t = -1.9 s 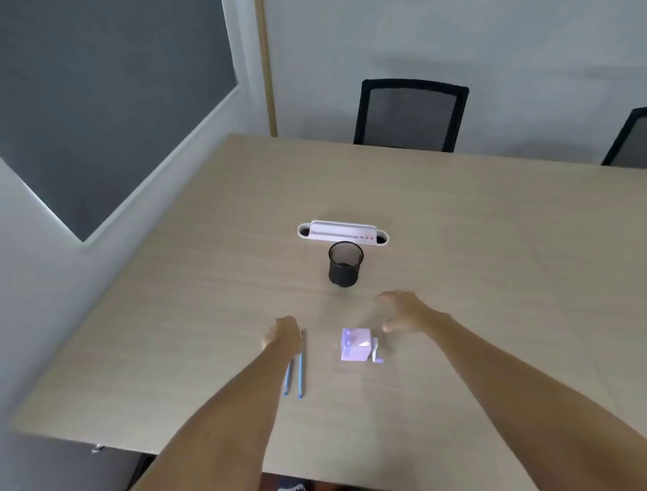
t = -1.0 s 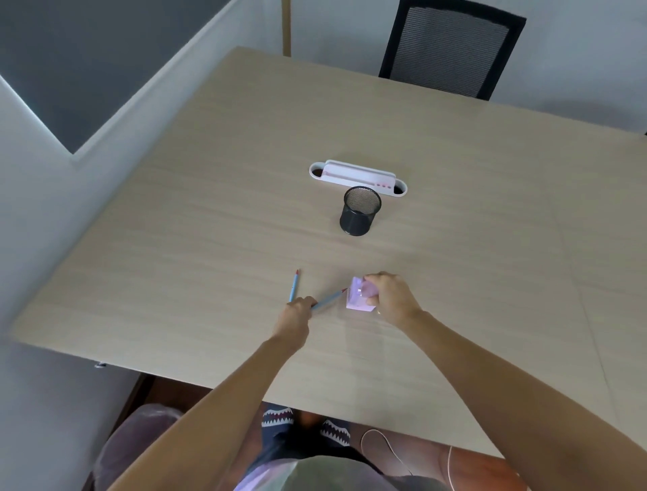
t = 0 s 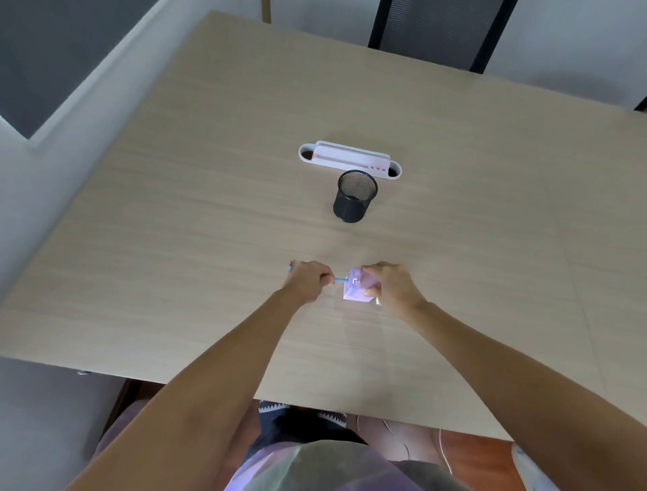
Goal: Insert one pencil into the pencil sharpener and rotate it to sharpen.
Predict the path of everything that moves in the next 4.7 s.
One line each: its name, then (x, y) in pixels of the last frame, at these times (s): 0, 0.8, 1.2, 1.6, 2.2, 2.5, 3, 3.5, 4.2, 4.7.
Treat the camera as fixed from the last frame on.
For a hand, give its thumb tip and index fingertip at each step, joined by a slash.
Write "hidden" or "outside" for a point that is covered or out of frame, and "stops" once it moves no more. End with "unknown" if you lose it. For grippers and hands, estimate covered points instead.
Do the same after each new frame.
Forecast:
blue pencil: (326, 278) (315, 277) (317, 281) (310, 293) (313, 293) stops
purple hand-crank pencil sharpener: (360, 285) (366, 286) (366, 291) (361, 299) (363, 293) (363, 296) (364, 296) (365, 296) (366, 297) (370, 293)
left hand: (325, 274)/(330, 283) (354, 299)/(368, 251) (358, 295)/(359, 274) (355, 305)/(352, 286) (355, 322)/(358, 302) (351, 323)/(357, 301) (350, 326)/(359, 303) (350, 323)/(359, 302) (346, 326)/(359, 300) (361, 318)/(362, 301)
right hand: (374, 292)/(365, 281) (391, 295)/(392, 262) (388, 310)/(385, 316) (385, 317)/(381, 319) (381, 290)/(382, 291) (385, 315)/(381, 321) (385, 313)/(381, 314) (392, 309)/(386, 309) (385, 323)/(381, 327) (384, 282)/(393, 298)

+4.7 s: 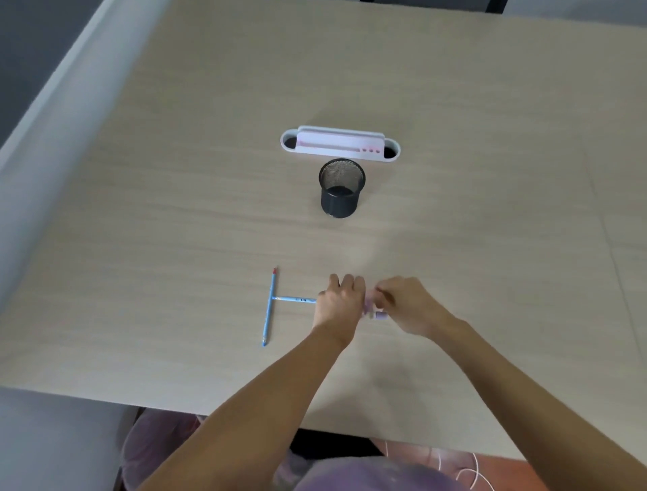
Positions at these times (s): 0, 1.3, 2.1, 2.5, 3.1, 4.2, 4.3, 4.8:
left hand: (351, 330)/(351, 312) (347, 340)/(352, 309) (341, 340)/(350, 310) (341, 340)/(350, 311) (338, 332)/(351, 309) (347, 329)/(354, 310) (343, 337)/(353, 311) (346, 340)/(353, 309)
right hand: (371, 293)/(380, 314) (387, 290)/(387, 296) (379, 329)/(379, 336) (382, 284)/(383, 293) (384, 294)/(380, 286) (379, 303)/(377, 295) (381, 319)/(378, 321) (381, 294)/(382, 302)

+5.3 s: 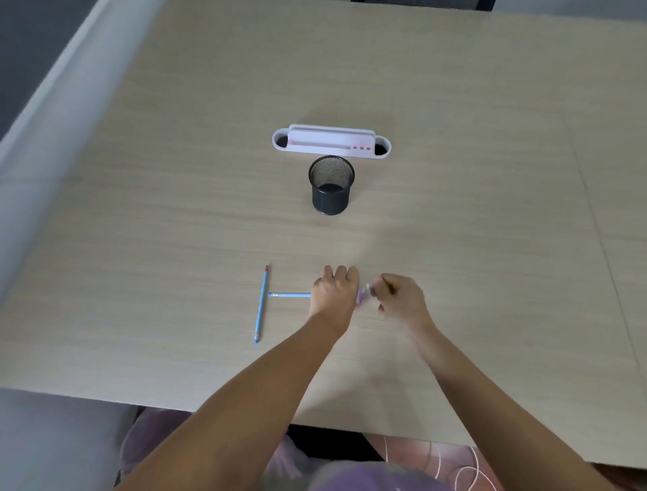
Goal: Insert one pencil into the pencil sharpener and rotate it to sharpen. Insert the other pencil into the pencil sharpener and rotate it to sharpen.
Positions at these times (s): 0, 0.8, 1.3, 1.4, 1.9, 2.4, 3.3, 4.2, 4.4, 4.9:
blue pencil: (294, 295) (296, 290) (297, 289) (298, 289) (297, 292) (278, 286) (310, 293) (248, 273) (231, 278) (239, 284)
left hand: (336, 335)/(342, 302) (335, 325)/(346, 301) (331, 323)/(347, 301) (338, 322)/(346, 303) (337, 328)/(347, 305) (315, 295)/(331, 251) (321, 296)/(309, 306) (241, 289)/(248, 297) (234, 297)/(243, 294) (242, 295)/(237, 291)
right hand: (378, 282)/(380, 300) (377, 286)/(374, 295) (379, 322)/(368, 332) (381, 296)/(372, 315) (381, 325)/(376, 330) (349, 318)/(357, 273) (351, 308)/(350, 286) stops

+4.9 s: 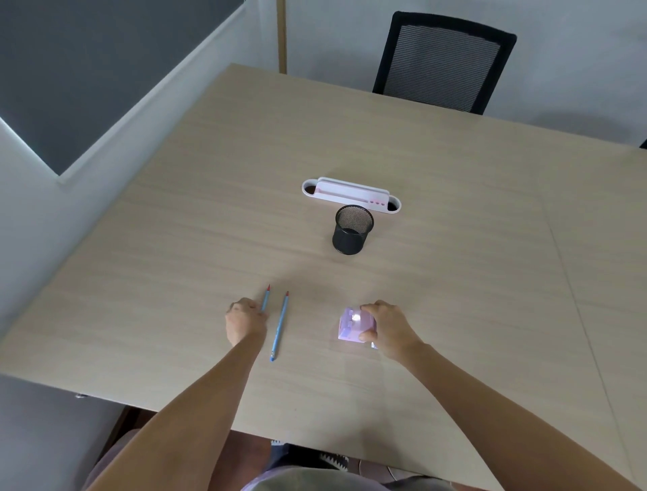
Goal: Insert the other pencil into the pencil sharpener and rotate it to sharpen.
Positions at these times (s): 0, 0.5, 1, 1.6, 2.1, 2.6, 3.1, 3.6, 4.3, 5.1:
blue pencil: (264, 304) (261, 317) stops
blue pencil: (280, 326) (302, 320) (310, 327) (312, 318) (325, 320) (330, 317) (311, 315) stops
left hand: (264, 315)/(259, 311) (288, 330)/(288, 327) (295, 329)/(306, 329) (300, 309)/(308, 311) (318, 317)/(322, 322) (334, 327)/(337, 304) (351, 331)/(356, 311) (355, 328)/(360, 312) (352, 337)/(358, 314) (353, 334)/(359, 313)
right hand: (365, 334)/(363, 319) (364, 334)/(367, 322) (366, 334)/(365, 319) (367, 335)/(360, 317) (365, 333)/(362, 316) (363, 336)/(365, 301) (383, 354)/(386, 356) (393, 332)/(388, 335) (387, 349)/(384, 355) (390, 341)/(388, 348)

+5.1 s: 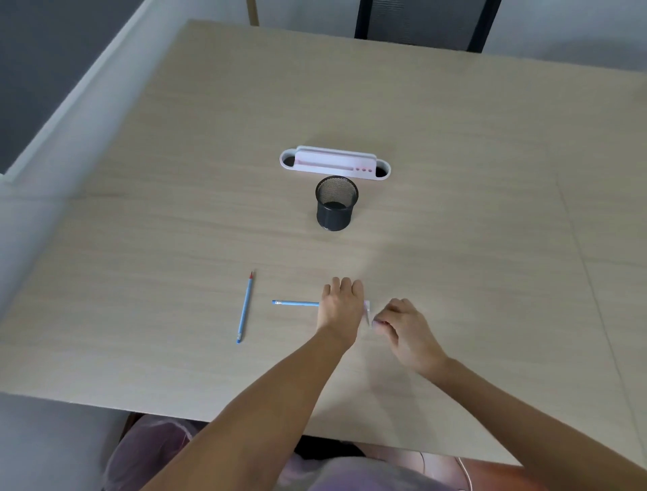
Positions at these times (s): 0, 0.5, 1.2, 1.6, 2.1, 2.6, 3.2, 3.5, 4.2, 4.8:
right hand: (380, 323)/(379, 331) (375, 342)/(372, 344) (383, 333)/(378, 334) (386, 333)/(372, 332) (380, 295)/(376, 297) (382, 288)/(381, 290) (382, 314)/(379, 326) (377, 279)/(378, 287) (385, 287)/(379, 303) (386, 335)/(374, 335)

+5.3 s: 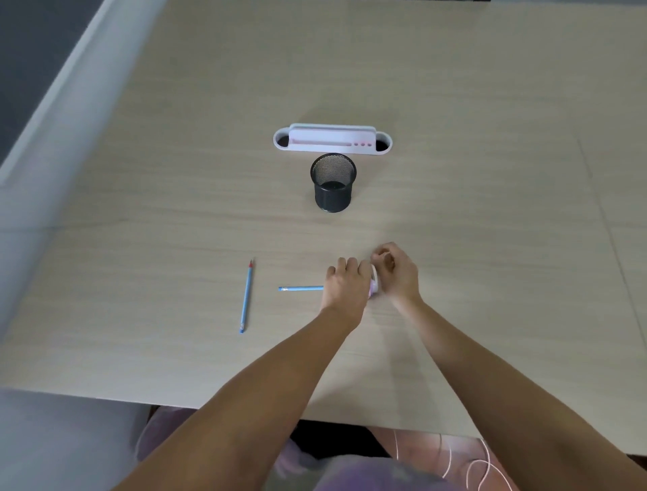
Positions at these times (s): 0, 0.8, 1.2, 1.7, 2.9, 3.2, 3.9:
right hand: (378, 258)/(374, 264) (380, 256)/(380, 270) (387, 312)/(378, 312) (388, 267)/(384, 282) (389, 310)/(382, 324) (386, 264)/(390, 281) (388, 301)/(382, 309)

